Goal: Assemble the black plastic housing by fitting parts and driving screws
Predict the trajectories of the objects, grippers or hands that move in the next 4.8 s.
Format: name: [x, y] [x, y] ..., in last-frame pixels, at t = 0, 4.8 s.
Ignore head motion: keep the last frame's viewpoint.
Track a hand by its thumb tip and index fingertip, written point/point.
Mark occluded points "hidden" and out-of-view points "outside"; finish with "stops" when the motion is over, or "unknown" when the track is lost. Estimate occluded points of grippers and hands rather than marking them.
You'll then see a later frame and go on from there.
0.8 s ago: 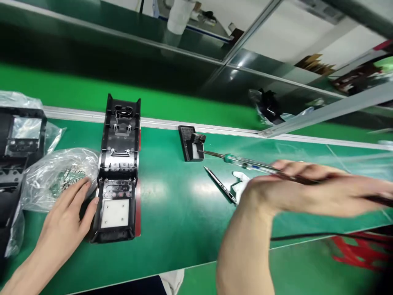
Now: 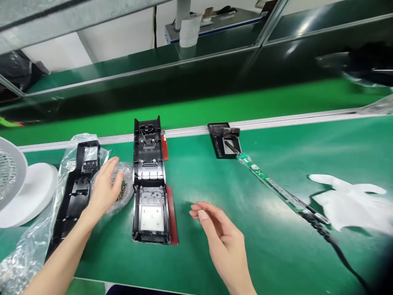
black plastic housing: [150, 180] [195, 223]
left hand: [121, 170]/[119, 159] [145, 183]/[145, 198]
right hand: [200, 208]/[195, 204] [224, 255]/[226, 249]

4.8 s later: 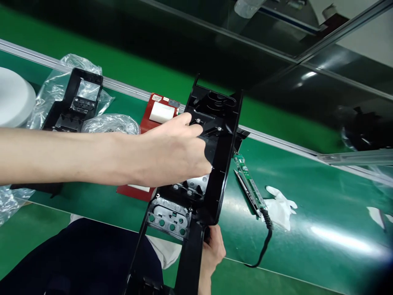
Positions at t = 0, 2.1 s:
black plastic housing: [187, 193] [166, 138]
left hand: [174, 148]/[173, 163] [158, 118]/[155, 122]

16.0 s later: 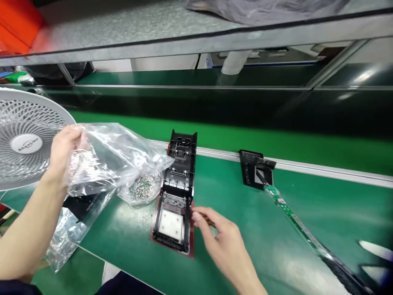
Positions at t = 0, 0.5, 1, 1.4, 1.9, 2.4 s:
black plastic housing: [178, 188] [179, 192] [250, 188] [268, 143] [214, 126] [200, 116]
empty clear plastic bag: [93, 213] [118, 215] [168, 104] [214, 127] [199, 118] [199, 118]
right hand: [199, 212]/[188, 215] [184, 175]/[182, 177] [254, 147]/[250, 152] [271, 118]/[265, 121] [222, 116]/[217, 117] [187, 135]/[184, 140]

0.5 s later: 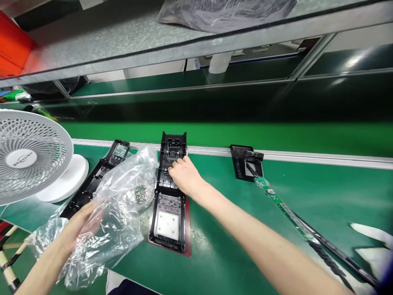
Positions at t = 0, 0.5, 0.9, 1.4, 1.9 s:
black plastic housing: [171, 190] [233, 179] [248, 136] [202, 124] [185, 116]
empty clear plastic bag: [111, 217] [150, 109] [199, 125] [185, 118] [185, 118]
left hand: [102, 204]/[105, 201] [143, 117]/[147, 119] [192, 121]/[190, 126] [176, 115]/[175, 118] [145, 119]/[147, 119]
right hand: [175, 173]/[174, 176] [233, 140]/[231, 145] [250, 111]/[245, 115] [209, 114]/[205, 115] [175, 135]/[173, 140]

